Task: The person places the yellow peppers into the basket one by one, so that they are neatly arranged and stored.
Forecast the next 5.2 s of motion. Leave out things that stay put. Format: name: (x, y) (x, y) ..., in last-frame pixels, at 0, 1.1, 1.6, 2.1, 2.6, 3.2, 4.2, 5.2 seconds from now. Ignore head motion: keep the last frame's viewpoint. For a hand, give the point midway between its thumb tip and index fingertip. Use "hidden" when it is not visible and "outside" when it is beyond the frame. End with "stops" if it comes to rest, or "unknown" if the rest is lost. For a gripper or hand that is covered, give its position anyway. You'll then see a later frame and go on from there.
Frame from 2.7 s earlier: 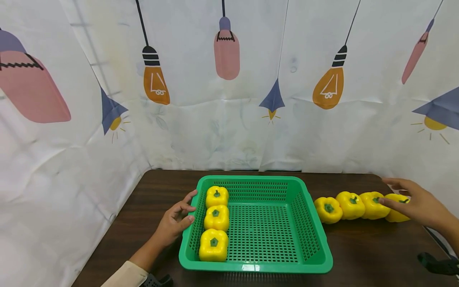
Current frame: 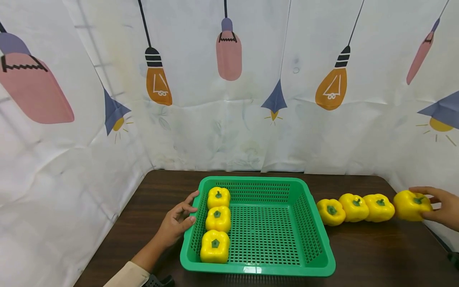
yellow bell pepper: (412, 206) (400, 184) (382, 179) (364, 178) (349, 178) (332, 176) (311, 177) (293, 179)
right hand: (416, 203) (405, 183) (384, 177) (364, 176) (349, 175) (333, 173) (310, 174) (290, 177)

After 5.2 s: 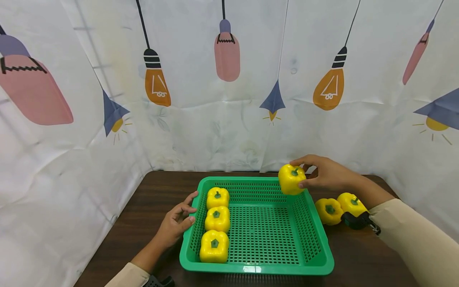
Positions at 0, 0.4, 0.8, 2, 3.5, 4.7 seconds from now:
yellow bell pepper: (292, 179) (285, 181) (280, 182) (262, 189) (247, 196) (241, 200)
right hand: (289, 176) (282, 178) (276, 179) (256, 186) (241, 195) (235, 200)

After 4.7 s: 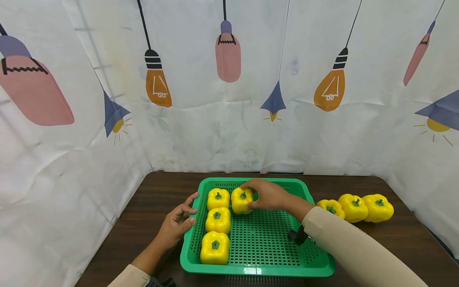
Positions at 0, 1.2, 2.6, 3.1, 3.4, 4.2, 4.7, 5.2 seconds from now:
right hand: (236, 201) (240, 197) (276, 183) (291, 183) (298, 183) (318, 185) (329, 186) (340, 187)

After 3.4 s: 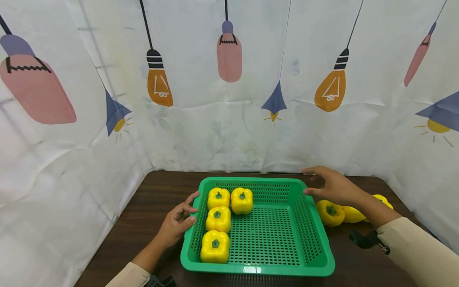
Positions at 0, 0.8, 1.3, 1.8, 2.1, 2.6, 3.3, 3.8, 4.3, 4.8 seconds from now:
right hand: (298, 183) (318, 185) (329, 187) (340, 188) (345, 188) (352, 189) (358, 191) (361, 194) (365, 198) (366, 200)

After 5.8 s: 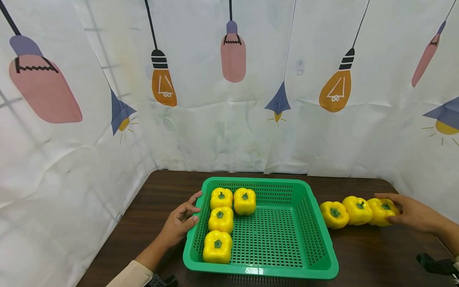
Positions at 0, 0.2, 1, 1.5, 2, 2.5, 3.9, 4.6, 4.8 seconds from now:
yellow bell pepper: (382, 212) (383, 212) (386, 209) (388, 205) (387, 198) (379, 195) (348, 190) (334, 189) (330, 190)
right hand: (376, 209) (378, 210) (383, 207) (386, 203) (386, 197) (377, 193) (347, 188) (332, 189) (329, 189)

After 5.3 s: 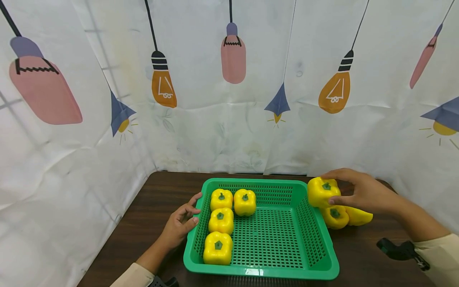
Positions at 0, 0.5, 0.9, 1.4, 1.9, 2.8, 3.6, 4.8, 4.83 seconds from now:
yellow bell pepper: (323, 192) (316, 194) (307, 195) (297, 199) (287, 203) (271, 204) (260, 210) (249, 220) (249, 220)
right hand: (321, 192) (312, 192) (304, 195) (293, 199) (282, 203) (264, 205) (253, 211) (241, 221) (241, 221)

